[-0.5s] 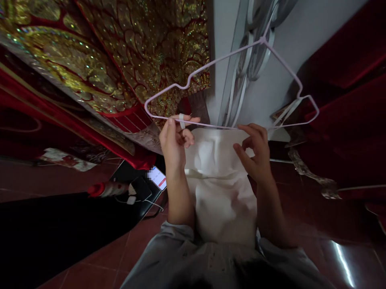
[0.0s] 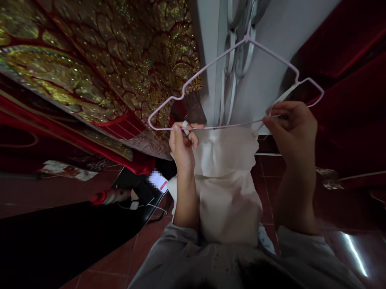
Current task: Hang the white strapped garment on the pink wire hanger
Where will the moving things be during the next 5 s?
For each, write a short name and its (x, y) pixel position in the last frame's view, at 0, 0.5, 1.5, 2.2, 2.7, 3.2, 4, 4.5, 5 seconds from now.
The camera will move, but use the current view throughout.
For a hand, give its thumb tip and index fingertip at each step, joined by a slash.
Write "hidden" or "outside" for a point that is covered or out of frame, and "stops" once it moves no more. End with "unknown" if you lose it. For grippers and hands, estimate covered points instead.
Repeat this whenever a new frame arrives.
pink wire hanger: (240, 90) (241, 90) (250, 90) (239, 90) (236, 90) (238, 91) stops
white strapped garment: (226, 181) (227, 180) (216, 181) (226, 178) (226, 180) (225, 182) (224, 181) (228, 181) (229, 181)
left hand: (175, 122)/(189, 133) (170, 119)/(183, 132) (193, 116)/(185, 109) (150, 119)/(162, 124) (147, 116)/(159, 122) (156, 123)/(170, 125) (174, 126)/(185, 126) (180, 126)/(187, 134) (181, 126)/(185, 131)
right hand: (264, 121)/(273, 111) (333, 106)/(336, 97) (234, 144)/(241, 139) (293, 117)/(322, 109) (263, 115)/(290, 94) (231, 145)/(232, 130) (247, 137)/(246, 123) (337, 93)/(336, 71) (310, 121)/(337, 99)

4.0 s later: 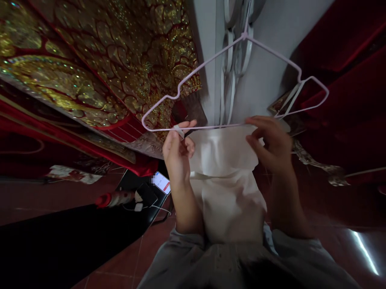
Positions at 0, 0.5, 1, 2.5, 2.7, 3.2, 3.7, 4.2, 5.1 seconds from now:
pink wire hanger: (239, 88) (238, 90) (238, 89) (237, 89) (233, 91) (229, 94) (232, 93) stops
white strapped garment: (226, 181) (231, 181) (231, 181) (226, 183) (225, 186) (229, 191) (230, 184) (221, 188) (228, 187)
left hand: (175, 128)/(186, 127) (181, 127)/(188, 135) (182, 127)/(186, 132) (158, 123)/(173, 127) (155, 120)/(169, 130) (148, 117)/(164, 133) (171, 128)/(181, 126) (112, 103)/(127, 100) (170, 118)/(181, 131)
right hand: (248, 136)/(247, 122) (338, 88)/(336, 66) (311, 117)/(339, 94) (234, 143)/(237, 129) (297, 116)/(298, 112) (270, 110)/(282, 89) (237, 139)/(235, 127) (249, 131)/(243, 128) (286, 87)/(289, 68)

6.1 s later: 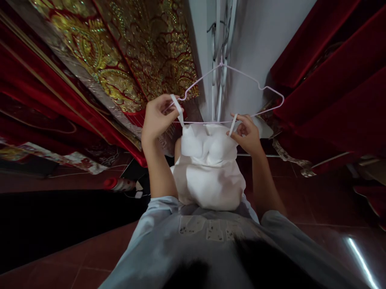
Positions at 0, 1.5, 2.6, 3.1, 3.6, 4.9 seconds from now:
left hand: (184, 109)/(176, 101) (176, 118)/(182, 124) (166, 115)/(163, 112) (175, 116)/(181, 124) (175, 113)/(181, 124) (184, 107)/(169, 92)
right hand: (225, 133)/(228, 117) (253, 98)/(259, 91) (220, 133)/(223, 122) (254, 107)/(252, 110) (245, 110)/(250, 93) (223, 134)/(227, 124)

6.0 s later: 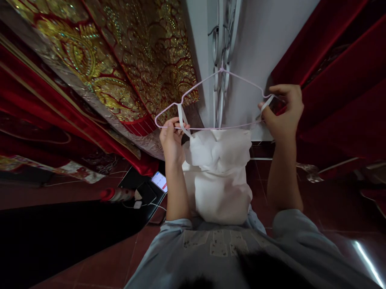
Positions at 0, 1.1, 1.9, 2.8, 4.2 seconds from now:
pink wire hanger: (220, 101) (221, 102) (223, 101) (219, 102) (229, 101)
left hand: (169, 116)/(178, 120) (172, 118)/(179, 124) (187, 126)/(191, 132) (175, 118)/(179, 124) (196, 121)/(187, 108)
right hand: (257, 105)/(265, 96) (249, 119)/(259, 110) (230, 138)/(226, 125) (255, 118)/(251, 115) (242, 126)/(245, 121)

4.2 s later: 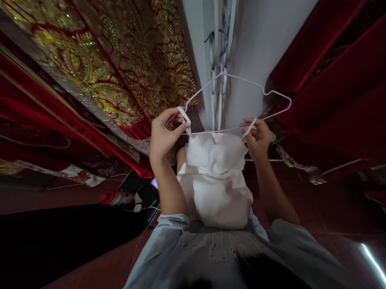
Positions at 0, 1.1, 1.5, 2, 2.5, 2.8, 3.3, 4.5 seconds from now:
pink wire hanger: (227, 104) (224, 104) (219, 104) (223, 104) (217, 104) (222, 104) (221, 104) (216, 104)
left hand: (194, 124)/(185, 112) (181, 133)/(179, 136) (180, 131)/(179, 130) (174, 126)/(184, 135) (168, 121)/(178, 133) (169, 122)/(180, 132) (192, 135)/(194, 138) (176, 124)/(187, 134)
right hand: (241, 129)/(244, 123) (234, 136)/(238, 128) (230, 137)/(234, 130) (272, 114)/(281, 109) (250, 112)/(259, 99) (235, 132)/(236, 120) (219, 142)/(219, 131) (257, 122)/(258, 117)

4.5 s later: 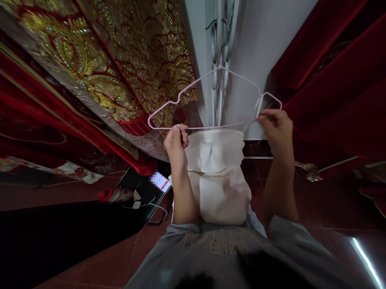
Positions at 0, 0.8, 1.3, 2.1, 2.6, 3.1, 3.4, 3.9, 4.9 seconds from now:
left hand: (176, 121)/(187, 130) (179, 122)/(189, 130) (177, 129)/(180, 130) (166, 117)/(170, 119) (159, 113)/(166, 124) (166, 119)/(172, 124) (191, 130)/(194, 134) (167, 122)/(171, 121) (171, 120)/(180, 131)
right hand: (257, 119)/(258, 114) (266, 109)/(291, 87) (227, 140)/(225, 126) (226, 143)/(227, 126) (257, 112)/(268, 102) (233, 134)/(234, 123) (219, 138)/(219, 127) (222, 140)/(221, 127) unknown

